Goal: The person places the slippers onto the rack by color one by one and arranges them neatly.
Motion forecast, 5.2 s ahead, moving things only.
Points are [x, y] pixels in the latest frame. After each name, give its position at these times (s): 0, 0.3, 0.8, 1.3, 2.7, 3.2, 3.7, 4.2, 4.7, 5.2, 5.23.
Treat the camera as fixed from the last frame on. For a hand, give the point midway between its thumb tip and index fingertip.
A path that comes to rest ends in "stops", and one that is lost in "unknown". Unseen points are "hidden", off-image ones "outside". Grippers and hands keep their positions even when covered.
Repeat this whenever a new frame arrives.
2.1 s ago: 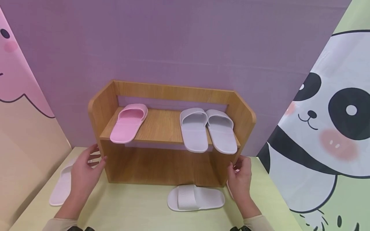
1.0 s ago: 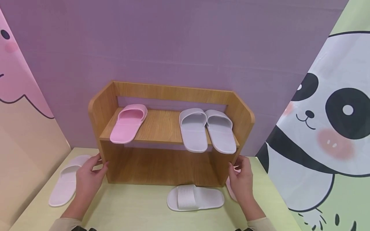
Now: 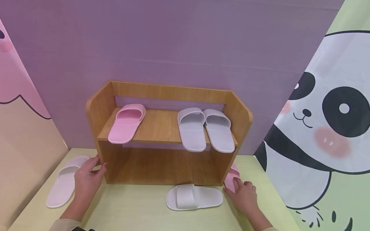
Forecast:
pink slipper: [232, 180] [233, 181] [234, 179] [240, 166] [265, 127] [227, 123] [188, 121] [166, 120] [161, 121] [158, 122] [158, 122]
right hand: [235, 181] [235, 182] [236, 181] [243, 171] [261, 142] [230, 139] [195, 138] [172, 134] [166, 134] [164, 131] [164, 131]

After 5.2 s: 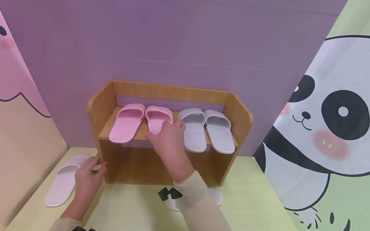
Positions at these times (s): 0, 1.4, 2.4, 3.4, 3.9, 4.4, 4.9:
right hand: [164, 131] [162, 130] [186, 177] [212, 193] [213, 197] [210, 197] [209, 200]

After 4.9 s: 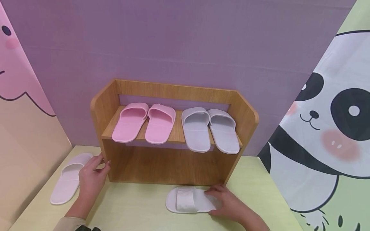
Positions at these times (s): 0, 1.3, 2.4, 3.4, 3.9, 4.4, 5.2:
white slipper: [194, 200] [187, 169] [189, 160] [188, 166] stops
right hand: [213, 200] [205, 177] [200, 166] [197, 174] [196, 174] [196, 175] [217, 174]

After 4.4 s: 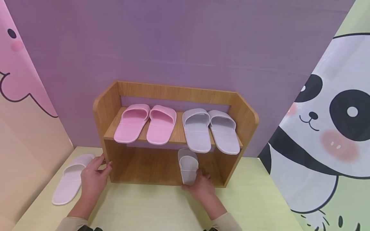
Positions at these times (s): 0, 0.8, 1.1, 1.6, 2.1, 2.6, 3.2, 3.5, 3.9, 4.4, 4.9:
left hand: [120, 156] [120, 156] [120, 157] [120, 157] [120, 157] [120, 157] [111, 162] [96, 168] [91, 176] [89, 178] [86, 182]
right hand: [197, 176] [217, 175] [228, 176] [238, 166] stops

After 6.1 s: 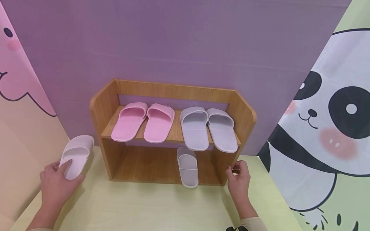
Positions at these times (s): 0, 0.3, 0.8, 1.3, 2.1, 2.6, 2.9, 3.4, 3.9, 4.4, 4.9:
white slipper: [76, 158] [74, 152] [73, 142] [72, 132] [71, 125] [83, 126] [101, 129] [122, 136] [140, 143] [153, 154] [159, 161]
left hand: [87, 167] [87, 162] [88, 154] [90, 147] [89, 143] [101, 145] [116, 147] [134, 153] [148, 161] [156, 171] [160, 178]

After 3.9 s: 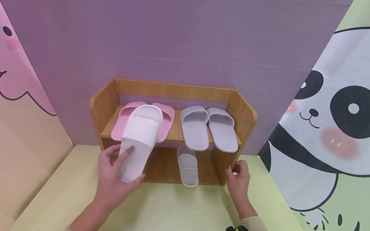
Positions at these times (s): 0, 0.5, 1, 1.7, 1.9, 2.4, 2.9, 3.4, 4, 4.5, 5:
white slipper: [140, 142] [153, 154] [160, 162] [163, 172] [164, 175] [164, 177] [165, 175] [167, 174] [164, 167] stops
left hand: [148, 161] [156, 170] [160, 178] [160, 185] [160, 188] [161, 189] [165, 186] [167, 183] [167, 175] [169, 172] [172, 170]

